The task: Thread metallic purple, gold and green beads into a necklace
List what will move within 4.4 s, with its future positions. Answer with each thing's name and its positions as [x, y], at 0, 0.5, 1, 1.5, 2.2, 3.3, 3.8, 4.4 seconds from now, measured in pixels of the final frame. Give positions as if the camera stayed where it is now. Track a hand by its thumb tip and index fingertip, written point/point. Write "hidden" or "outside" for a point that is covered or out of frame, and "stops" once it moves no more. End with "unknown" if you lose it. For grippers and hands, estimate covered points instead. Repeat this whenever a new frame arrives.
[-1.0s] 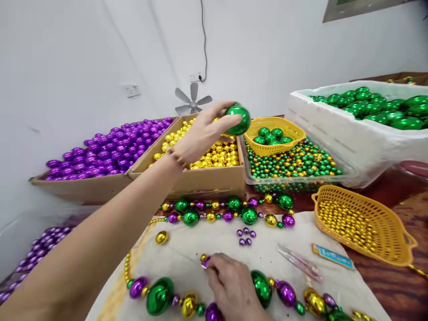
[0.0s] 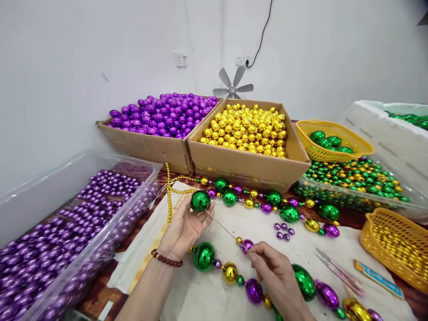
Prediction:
large green bead: [201, 201] [203, 202] [213, 208] [214, 211] [201, 204] [196, 205] [205, 211] [204, 212]
left hand: [196, 197]/[199, 194] [198, 199]/[200, 195] [209, 209]/[208, 195] [206, 211]/[210, 198] [191, 203]/[194, 193] [188, 200]/[191, 194] [195, 210]/[195, 199] [193, 211]/[195, 199]
right hand: [252, 252]/[249, 261] [249, 252]/[247, 263] [244, 245]/[243, 256] [245, 247]/[244, 258] [247, 249]/[247, 262] [245, 248]/[246, 262] [240, 242]/[240, 255] [239, 245]/[241, 258]

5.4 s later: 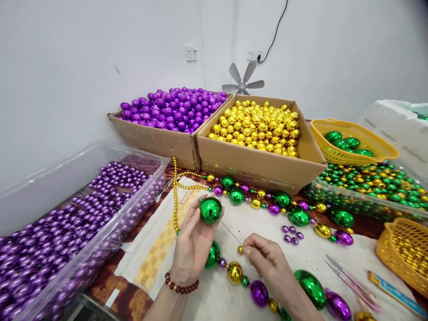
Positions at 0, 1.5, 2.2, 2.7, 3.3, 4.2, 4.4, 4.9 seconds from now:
large green bead: [211, 210] [255, 232] [302, 240] [292, 235] [270, 221] [242, 229] [241, 219] [231, 214]
purple, gold and green bead necklace: [259, 293] [262, 292] [280, 288] [275, 291] [267, 291] [261, 292] stops
small purple bead: hidden hidden hidden hidden hidden [215, 200] [226, 207] [218, 200]
long beading needle: [231, 234] [235, 206] [248, 207] [250, 205] [241, 197] [224, 213] [225, 207] hidden
left hand: [198, 209]/[202, 197] [223, 220]/[226, 209] [277, 231]/[286, 228] [292, 243]/[298, 241] [231, 196]/[234, 191] [215, 201]/[218, 197] [224, 204]/[228, 201] [219, 192]/[219, 192]
right hand: [245, 245]/[248, 259] [260, 245]/[261, 257] [276, 249]/[276, 260] [276, 248]/[276, 261] [267, 234]/[268, 247] [252, 239]/[254, 251] [246, 232]/[248, 241] [253, 231]/[253, 236]

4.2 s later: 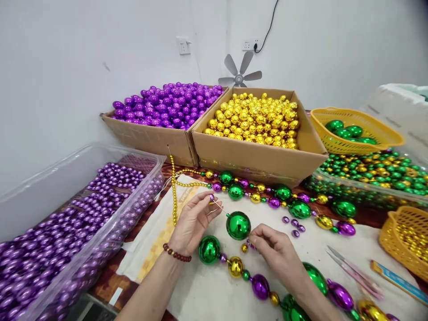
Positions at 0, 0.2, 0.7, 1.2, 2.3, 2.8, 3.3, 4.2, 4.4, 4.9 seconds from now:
large green bead: [238, 226] [236, 216] [226, 212] [240, 226] [240, 232] stops
medium gold bead: [206, 199] [206, 199] [206, 199] [206, 199] [206, 199] [206, 199] [208, 201] [207, 182] stops
small purple bead: [212, 197] [224, 203] [215, 196] hidden hidden hidden hidden hidden hidden hidden
long beading needle: [222, 210] [223, 203] hidden hidden [252, 167] [268, 166] [250, 173] [232, 207] [231, 208] [228, 207]
left hand: [211, 198]/[214, 193] [221, 200]/[226, 197] [216, 189]/[217, 188] [235, 200]/[238, 200] [238, 214]/[241, 217] [231, 212]/[234, 213] [206, 207]/[214, 199] [201, 177]/[207, 176] stops
right hand: [251, 234]/[253, 246] [244, 227]/[246, 237] [252, 226]/[252, 231] [242, 196]/[237, 199] [247, 189]/[245, 195] [261, 187]/[257, 193] [252, 203]/[247, 203] [247, 222]/[241, 226] [246, 224]/[240, 230] [244, 224]/[238, 229]

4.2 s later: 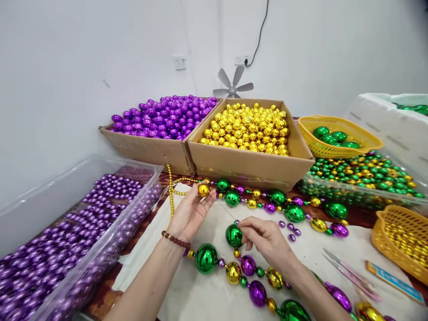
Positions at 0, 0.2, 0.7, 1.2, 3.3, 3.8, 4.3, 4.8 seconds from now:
purple, gold and green bead necklace: [257, 292] [257, 294] [257, 293] [257, 294] hidden hidden hidden [244, 270]
medium gold bead: [203, 190] [201, 189] [203, 190] [208, 196] hidden hidden hidden [217, 216]
small green bead: hidden hidden hidden hidden hidden hidden [293, 192] [187, 196]
long beading needle: [229, 213] [227, 215] [225, 214] [225, 214] hidden hidden hidden [207, 208]
left hand: [198, 185]/[204, 184] [195, 184]/[201, 185] [197, 185]/[201, 186] [204, 193]/[207, 190] [379, 182]/[383, 182] [350, 166]/[344, 161] [295, 194]/[298, 189] [186, 196]/[189, 195]

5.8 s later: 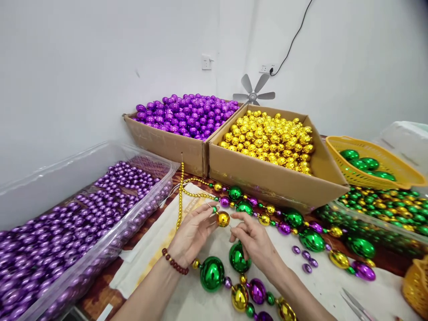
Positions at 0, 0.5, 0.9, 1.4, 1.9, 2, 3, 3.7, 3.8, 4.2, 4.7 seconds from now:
large green bead: [239, 257] [239, 257] [239, 257] [239, 257] [239, 257] [239, 257] [239, 257] [239, 257] [239, 257] [250, 247] [273, 263]
purple, gold and green bead necklace: [258, 300] outside outside outside outside [260, 311] [245, 301] [248, 287] [251, 288] [268, 311] outside
medium gold bead: [223, 218] [222, 223] [225, 229] [216, 229] [212, 235] [215, 233] [212, 238] [224, 224] [226, 223] [244, 223] [272, 260]
small green bead: [215, 210] [218, 212] [217, 217] [214, 222] [210, 227] [211, 228] [198, 229] [221, 217] [228, 215] [247, 218] hidden
long beading needle: [218, 212] [221, 197] [224, 185] [273, 240] hidden hidden hidden [275, 249] stops
left hand: [213, 207]/[216, 202] [220, 207]/[221, 204] [232, 216]/[234, 213] [219, 217]/[223, 216] [217, 213]/[221, 215] [217, 215]/[222, 218] [183, 199]/[186, 198] [196, 166]/[185, 156] [195, 164]/[188, 157] [205, 166]/[203, 167] [236, 231]/[236, 224]
right hand: [235, 228]/[231, 219] [232, 218]/[228, 205] [222, 196]/[222, 203] [263, 215]/[263, 223] [227, 211]/[225, 216] [217, 205]/[215, 212] [198, 215]/[200, 217] [226, 197]/[226, 204] [233, 192]/[234, 199] [248, 198]/[250, 206] [258, 221]/[258, 232]

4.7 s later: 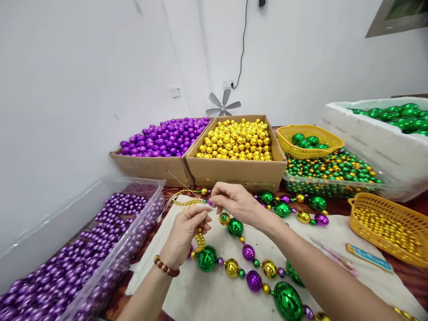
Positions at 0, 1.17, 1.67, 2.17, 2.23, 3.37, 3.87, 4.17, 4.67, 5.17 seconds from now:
large green bead: [235, 226] [231, 230] [231, 230] [231, 230] [231, 230] [231, 230] [231, 230] [231, 230] [230, 236] [229, 243]
purple, gold and green bead necklace: [254, 281] [257, 278] [258, 276] [258, 281] [256, 279] [248, 274] [255, 270] [252, 275] [242, 279] [239, 276]
medium gold bead: [224, 218] [220, 239] [222, 229] [218, 233] [216, 232] [212, 233] [223, 226] [216, 227] [205, 227] [213, 241]
small green bead: hidden hidden [218, 231] [213, 236] [211, 234] [206, 233] hidden hidden hidden [210, 231]
pink thread snips: [333, 255] [333, 255] [333, 250] [309, 220] [283, 218] [236, 204] [337, 240] [328, 242] [305, 246] [305, 246]
left hand: [208, 213]/[210, 211] [218, 232]/[216, 232] [216, 226]/[214, 226] [208, 228]/[210, 232] [207, 227]/[209, 231] [202, 227]/[205, 232] [222, 221]/[221, 225] [223, 217]/[225, 225] [201, 222]/[205, 220] [200, 222]/[208, 216]
right hand: [214, 199]/[215, 205] [241, 189]/[238, 188] [347, 258]/[348, 257] [315, 228]/[304, 218] [287, 223]/[278, 216] [238, 209]/[237, 206] [344, 248]/[344, 246] [291, 224]/[285, 219] [210, 236]/[212, 241] [202, 229]/[199, 232]

